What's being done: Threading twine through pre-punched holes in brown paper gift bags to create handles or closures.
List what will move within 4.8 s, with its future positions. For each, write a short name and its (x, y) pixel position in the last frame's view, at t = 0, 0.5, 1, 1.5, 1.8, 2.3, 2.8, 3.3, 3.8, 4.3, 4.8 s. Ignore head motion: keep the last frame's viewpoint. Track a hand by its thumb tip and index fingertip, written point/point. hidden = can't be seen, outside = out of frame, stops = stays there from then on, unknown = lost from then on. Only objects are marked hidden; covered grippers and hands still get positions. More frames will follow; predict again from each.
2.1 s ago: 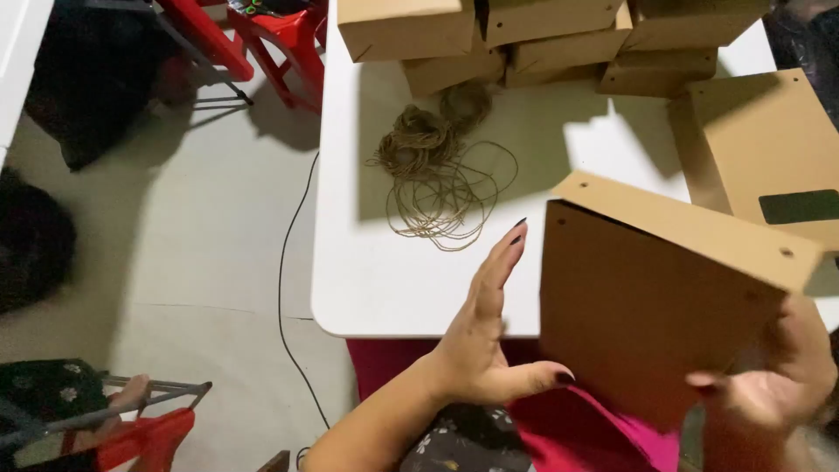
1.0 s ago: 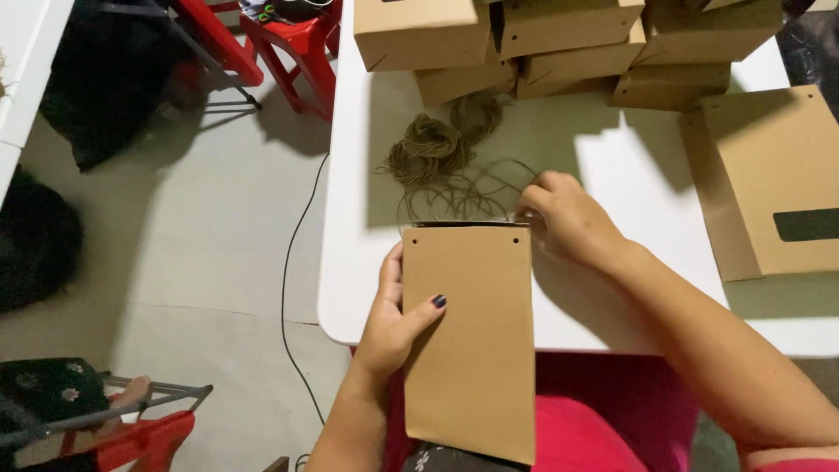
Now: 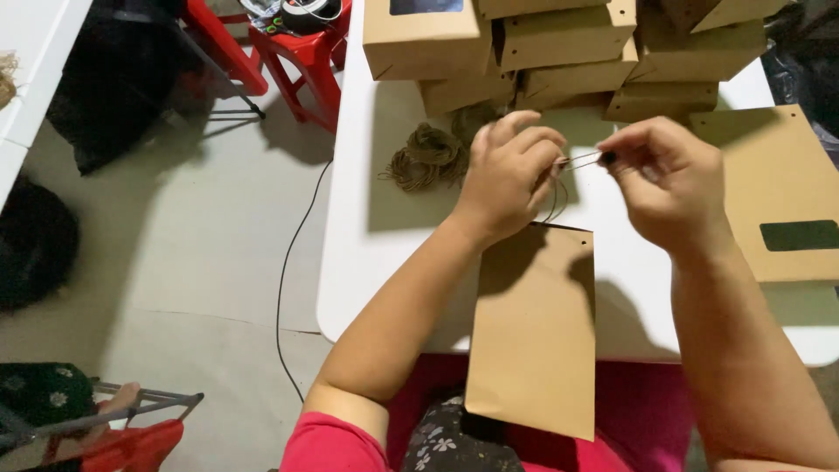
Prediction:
brown paper gift bag with window: (534, 330) (534, 330) (534, 330) (532, 341) (563, 360) (575, 371) (573, 381) (573, 384) (560, 392) (540, 366) (551, 372)
single strand of twine: (583, 159) hidden hidden hidden hidden (638, 276) (664, 270) (642, 274) (598, 267) (596, 244) (572, 262)
loose coil of twine strands: (551, 197) (501, 187) (508, 206) stops
left hand: (557, 168)/(558, 160) (488, 169)/(491, 148) (493, 187)/(497, 134) (486, 294)/(478, 252) (511, 307)/(499, 264) (552, 339)/(559, 265) (551, 331)/(581, 316) (557, 346)/(570, 329) (564, 351)/(548, 301) (502, 327)/(496, 290) (519, 325)/(509, 284)

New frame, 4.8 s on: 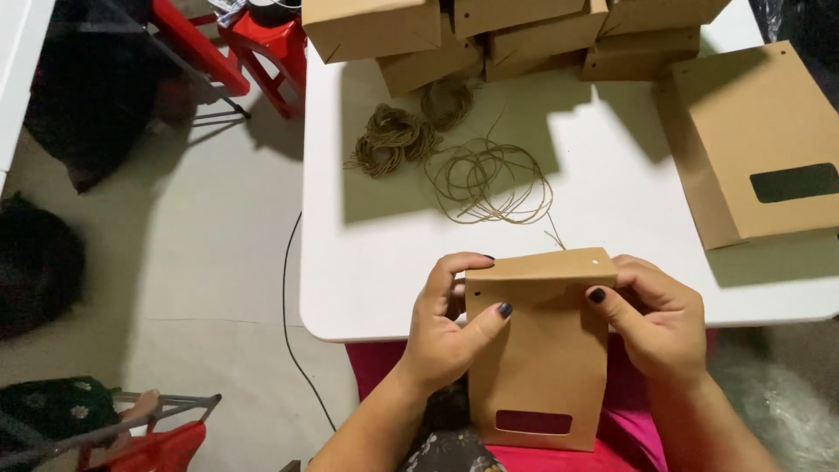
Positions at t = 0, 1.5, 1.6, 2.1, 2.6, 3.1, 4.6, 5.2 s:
brown paper gift bag with window: (539, 351) (528, 344) (539, 345) (555, 343) (566, 339) (522, 305) (567, 326) (565, 306)
single strand of twine: (556, 236) (532, 242) (524, 238) (546, 239) (562, 242) hidden (533, 247) hidden
left hand: (502, 306)/(489, 265) (480, 291)/(477, 287) (483, 289)/(480, 286) (517, 356)/(489, 329) (515, 364)/(506, 329) (458, 321)/(444, 305) (523, 345)/(512, 324) (517, 350)/(500, 298)
right hand: (596, 289)/(597, 294) (597, 262)/(587, 274) (602, 247)/(595, 263) (634, 250)/(614, 275) (643, 257)/(626, 277) (593, 329)/(589, 291) (626, 275)/(613, 274) (632, 283)/(629, 269)

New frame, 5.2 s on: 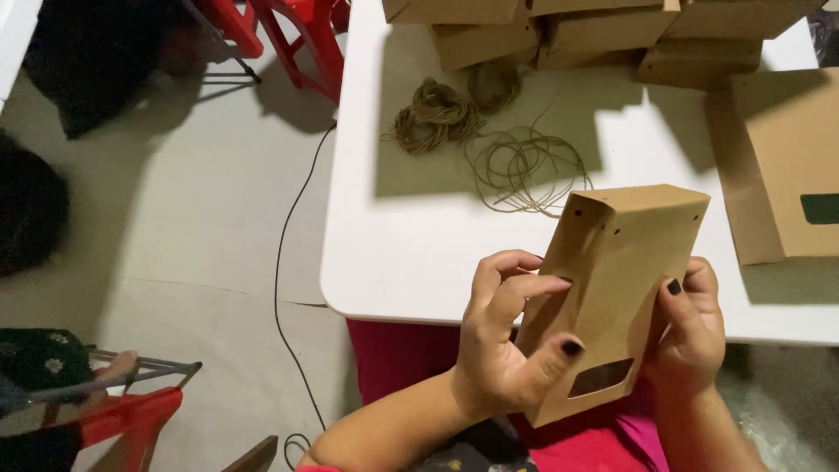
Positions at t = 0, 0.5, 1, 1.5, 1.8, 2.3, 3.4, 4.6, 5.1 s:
brown paper gift bag with window: (612, 302) (600, 297) (562, 314) (526, 347) (576, 346) (577, 329) (599, 327) (596, 340) (582, 340)
single strand of twine: hidden hidden hidden (660, 264) hidden hidden (611, 290) (584, 277) (568, 293)
left hand: (573, 339)/(557, 285) (539, 312)/(527, 296) (513, 291)/(495, 281) (468, 271)/(463, 269) (523, 274)/(512, 268) (538, 237)/(520, 243) (561, 272)/(548, 282) (559, 282)/(563, 269) (509, 259)/(502, 256)
right hand: (671, 287)/(666, 274) (654, 298)/(658, 290) (613, 312)/(616, 293) (686, 241)/(687, 220) (582, 255)/(574, 240) (616, 250)/(603, 243) (642, 303)/(647, 283) (599, 277)/(599, 282) (601, 293)/(601, 291)

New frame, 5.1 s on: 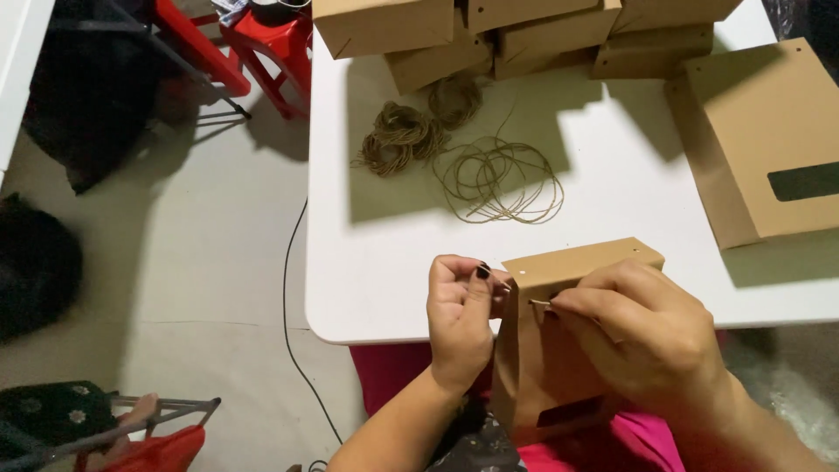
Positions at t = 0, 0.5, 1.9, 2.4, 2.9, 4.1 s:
brown paper gift bag with window: (564, 347) (563, 346) (537, 335) (539, 358) (536, 349) (526, 352)
single strand of twine: (539, 303) (533, 290) (554, 321) (581, 323) (571, 312) (577, 308)
left hand: (483, 273)/(477, 271) (510, 302)/(530, 278) (480, 299)/(440, 227) (548, 291)/(565, 274) (539, 285)/(538, 264) (546, 280)/(543, 281)
right hand: (565, 303)/(565, 301) (555, 298)/(554, 292) (598, 291)/(615, 248) (582, 303)/(590, 261) (589, 287)/(586, 291) (574, 285)/(569, 291)

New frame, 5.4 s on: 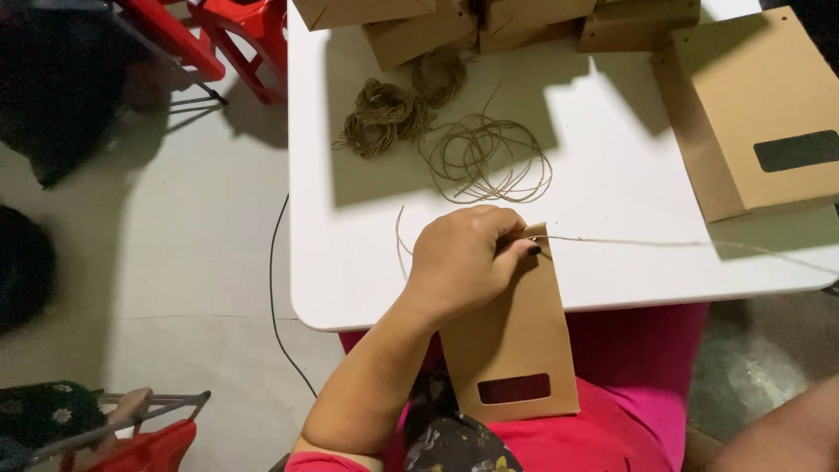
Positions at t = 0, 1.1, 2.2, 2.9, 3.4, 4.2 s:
brown paper gift bag with window: (509, 328) (544, 333) (549, 330) (548, 350) (538, 348) (539, 329)
single strand of twine: (629, 243) (598, 321) (606, 333) (613, 322) (620, 325) (580, 263)
left hand: (521, 244)/(520, 239) (589, 243)/(572, 250) (596, 259)/(576, 248) (597, 278)/(584, 263) (584, 272)/(555, 260) (533, 248)/(554, 228)
right hand: (776, 319)/(779, 289) (625, 215)/(607, 217) (607, 254)/(606, 245) (591, 164)/(589, 167) (654, 254)/(589, 244) (587, 231)/(585, 239)

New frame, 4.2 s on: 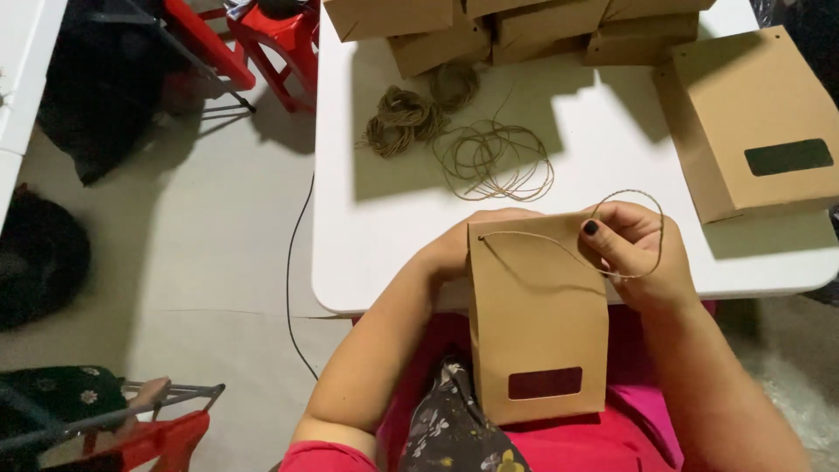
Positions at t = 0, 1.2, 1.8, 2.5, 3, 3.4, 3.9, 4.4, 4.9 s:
brown paper gift bag with window: (539, 319) (538, 312) (540, 294) (521, 306) (555, 311) (565, 340) (594, 366) (573, 342) (579, 326)
single strand of twine: (577, 256) (557, 258) (564, 229) (525, 247) (551, 246) (573, 281) (638, 333) (606, 307) (613, 281)
left hand: (532, 240)/(552, 223) (514, 206)/(518, 207) (470, 182)/(466, 187) (424, 215)/(427, 237) (368, 221)/(376, 239) (478, 292)/(480, 277) (552, 326)/(572, 303) (544, 290)/(553, 284) (553, 270)/(563, 263)
right hand: (584, 227)/(583, 235) (570, 220)/(562, 217) (601, 210)/(600, 209) (578, 217)/(576, 220) (625, 227)/(619, 225) (632, 260)/(625, 256) (681, 293)/(670, 285) (653, 285)/(624, 261) (545, 235)/(539, 217)

